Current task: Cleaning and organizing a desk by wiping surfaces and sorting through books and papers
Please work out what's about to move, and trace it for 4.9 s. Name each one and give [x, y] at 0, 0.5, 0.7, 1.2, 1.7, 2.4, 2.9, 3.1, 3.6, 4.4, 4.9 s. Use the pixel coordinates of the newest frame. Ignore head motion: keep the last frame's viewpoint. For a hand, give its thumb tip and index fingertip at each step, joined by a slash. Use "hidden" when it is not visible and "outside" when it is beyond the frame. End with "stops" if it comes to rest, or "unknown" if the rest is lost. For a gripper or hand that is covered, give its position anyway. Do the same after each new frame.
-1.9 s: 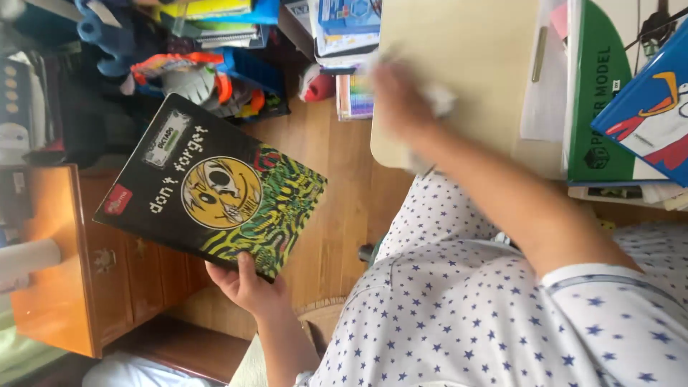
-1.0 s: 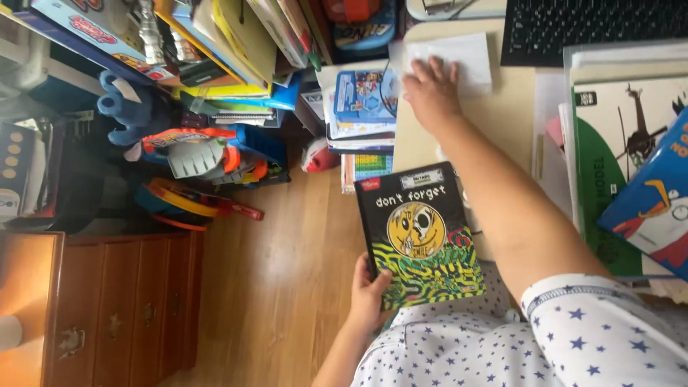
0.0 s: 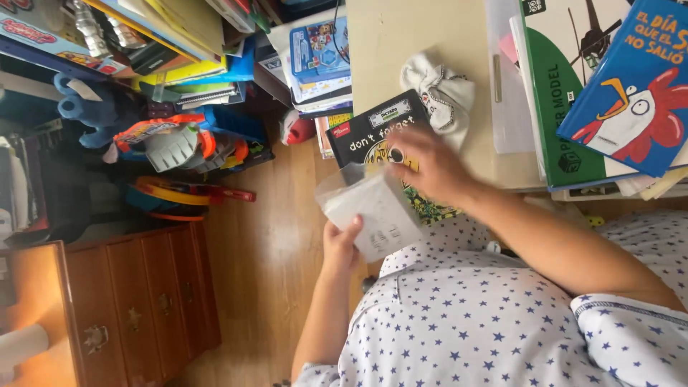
black smiley-face notebook: [389, 156] [359, 177] [279, 209] [162, 215] [228, 203] [374, 161] [445, 159] stops
white cleaning cloth: [441, 95] [395, 29] [376, 26] [264, 135] [338, 156] [502, 257] [430, 164] [445, 209] [476, 217] [547, 236] [504, 258]
plastic packet of white cards: [371, 215] [361, 243] [301, 276] [221, 287] [264, 270] [354, 222] [367, 212] [366, 213] [379, 232] [361, 236] [368, 234]
blue rooster book: [634, 91] [634, 91] [634, 91] [634, 91] [634, 91] [634, 91] [634, 91] [634, 91] [634, 91] [465, 163] [395, 187]
left hand: [358, 218]/[357, 205] [346, 241]/[345, 231] [284, 283]/[284, 270] [199, 310]/[198, 280] [240, 280]/[242, 252] [338, 210]/[335, 197] [347, 201]/[355, 190] [341, 205]/[353, 189] [354, 230]/[360, 213] [332, 236]/[353, 218] [341, 237]/[360, 218]
right hand: [390, 167]/[388, 142] [403, 51]/[407, 28] [382, 2]/outside [310, 170]/[307, 168] [370, 177]/[353, 164] [472, 246]/[470, 241] [390, 148]/[386, 150] [400, 223]/[389, 211] [511, 186]/[527, 186] [493, 222]/[487, 212] [449, 252]/[437, 229]

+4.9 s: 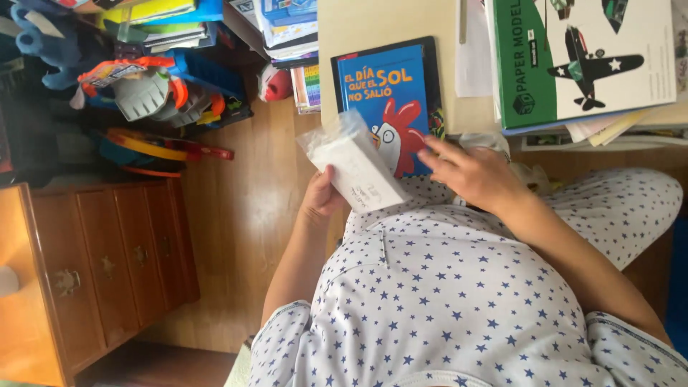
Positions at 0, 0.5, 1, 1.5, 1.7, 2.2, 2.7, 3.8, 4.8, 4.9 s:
black smiley-face notebook: [430, 91] [430, 91] [430, 91] [430, 91] [430, 91] [421, 92] [398, 102] [394, 93] [393, 75] [392, 73]
white cleaning cloth: [484, 145] [435, 193] [511, 205] [559, 213] [603, 161] [560, 169] [547, 165] [545, 187] outside outside
plastic packet of white cards: [355, 167] [373, 159] outside outside outside outside outside outside hidden hidden
blue rooster book: [385, 113] [404, 96] [404, 96] [404, 96] [404, 96] [383, 103] [360, 119] [376, 100] [462, 83] [462, 83]
green and white paper model book: [583, 48] [583, 48] [583, 48] [583, 48] [583, 48] [626, 30] [554, 46] [409, 52] stops
clear Historia document folder: hidden hidden hidden hidden hidden hidden hidden [561, 62] [420, 56] [384, 65]
left hand: [328, 167]/[349, 153] [346, 158]/[352, 149] outside outside outside [353, 144]/[349, 142] [337, 150]/[338, 137] [332, 136]/[317, 115] [373, 170]/[360, 140] [361, 193]/[357, 174]
right hand: [434, 180]/[424, 156] [417, 187]/[420, 176] [516, 190]/[511, 181] [570, 204]/[564, 194] [625, 134]/[638, 128] [548, 160]/[572, 137] [593, 126]/[582, 123] [586, 164]/[584, 159] [509, 151]/[522, 113] [478, 165]/[482, 141]

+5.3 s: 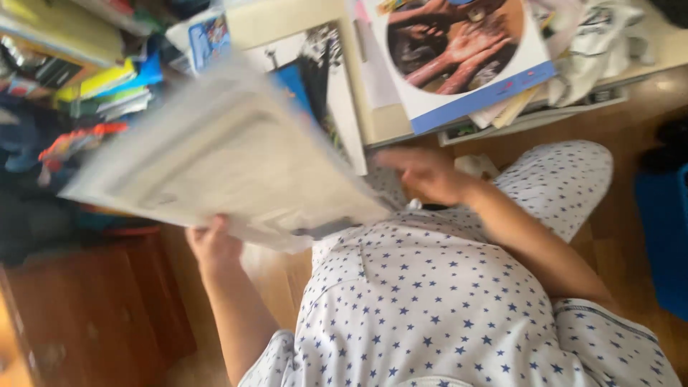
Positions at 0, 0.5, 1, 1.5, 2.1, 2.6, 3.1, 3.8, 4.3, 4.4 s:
black smiley-face notebook: [310, 91] [326, 114] [334, 123] [445, 74] [502, 113] [354, 121] [330, 157] [331, 154] [315, 162] [315, 164]
blue rooster book: [292, 91] [263, 140] [274, 142] [350, 104] [403, 129] [305, 160] [285, 196] [287, 194] [257, 221] [257, 225]
green and white paper model book: [317, 75] [343, 100] [335, 87] [478, 66] [517, 72] [367, 84] [306, 99] [299, 96] [291, 117] [289, 119]
clear Historia document folder: [226, 161] [146, 243] [248, 200] [268, 139] [300, 86] [241, 61] stops
textbook with hands photo: [462, 48] [462, 48] [462, 48] [462, 48] [462, 48] [462, 48] [462, 48] [466, 48] [479, 60] [465, 85]
left hand: [228, 214]/[217, 190] [196, 203]/[213, 199] [224, 191]/[266, 173] [214, 130]/[229, 127] [250, 65]/[238, 76] [273, 161]/[290, 141] [273, 193]/[278, 165] [271, 195]/[275, 168] [266, 201]/[274, 173] [264, 202]/[273, 173]
right hand: [400, 179]/[387, 164] [355, 154]/[351, 152] [356, 174]/[353, 154] [459, 159]/[464, 130] [510, 195]/[506, 169] [403, 196]/[392, 170] [438, 140]/[440, 116] [508, 47]/[540, 11] [546, 98]/[535, 75] [555, 129]/[545, 98]

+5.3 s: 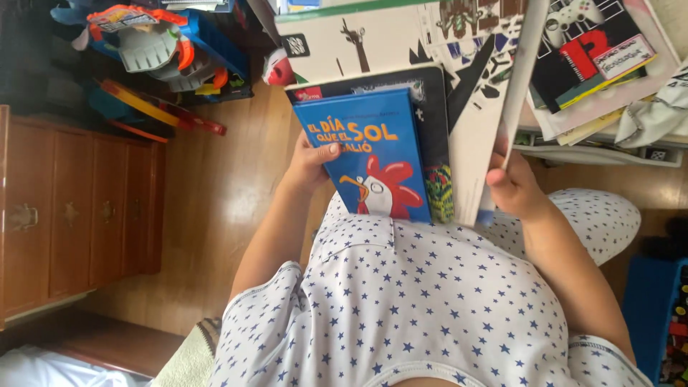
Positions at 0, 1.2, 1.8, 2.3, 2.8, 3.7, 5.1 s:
black smiley-face notebook: [430, 134] hidden hidden hidden hidden [398, 125] [396, 109]
blue rooster book: [363, 159] [395, 177] [390, 165] [386, 156] [362, 198] [414, 140] [471, 125]
green and white paper model book: [430, 59] [419, 156] [384, 248] [395, 106] [404, 68] [396, 89] [382, 85]
textbook with hands photo: [521, 91] [426, 141] [403, 200] [474, 118] [462, 96] [474, 102] [464, 77]
black game controller notebook: [586, 38] [586, 38] [594, 43] [614, 77] [371, 134] [384, 175] [394, 158]
left hand: [337, 148]/[347, 121] [368, 189]/[356, 157] [347, 211]/[350, 192] [345, 151]/[332, 122] [340, 121]/[336, 99] [323, 136]/[327, 111] [353, 157]/[317, 113]
right hand: [485, 176]/[463, 150] [461, 175]/[465, 138] [542, 100]/[586, 52] [645, 89]/[652, 72] [398, 189]/[390, 165] [428, 177]/[436, 145] [474, 123]/[462, 121]

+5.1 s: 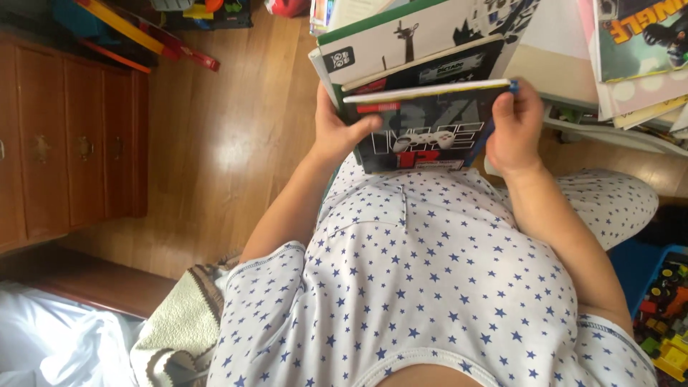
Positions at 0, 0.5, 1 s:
black smiley-face notebook: [430, 73] [408, 65] hidden
blue rooster book: [505, 102] [464, 138] [410, 185]
green and white paper model book: [419, 43] [404, 38] [395, 39]
textbook with hands photo: [518, 43] [506, 64] hidden
black game controller notebook: [425, 129] [415, 117] [419, 103]
left hand: [374, 123]/[340, 68] [361, 101]/[343, 74] [360, 97]/[339, 68]

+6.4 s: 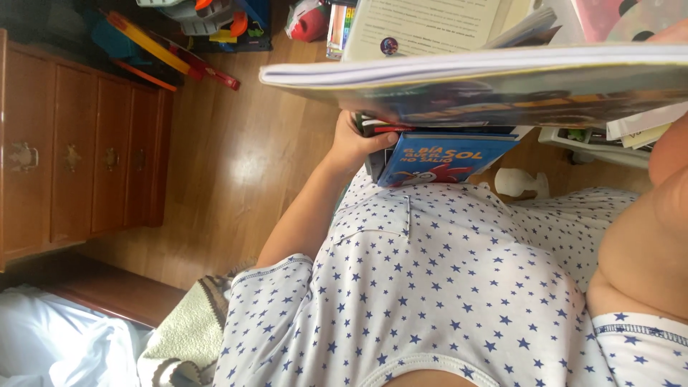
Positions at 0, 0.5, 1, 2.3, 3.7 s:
blue rooster book: [443, 159] [442, 157] [442, 164] [442, 194] [462, 214]
green and white paper model book: hidden [439, 78] hidden [436, 178] [487, 193]
textbook with hands photo: [521, 32] [515, 42] hidden [470, 163] [479, 154]
Jungle picture book: hidden hidden [451, 97] [426, 190] [452, 206]
left hand: [395, 141]/[389, 119] [397, 137]/[394, 109] [377, 153]/[378, 101] [383, 198]/[375, 149] [359, 153]/[379, 147]

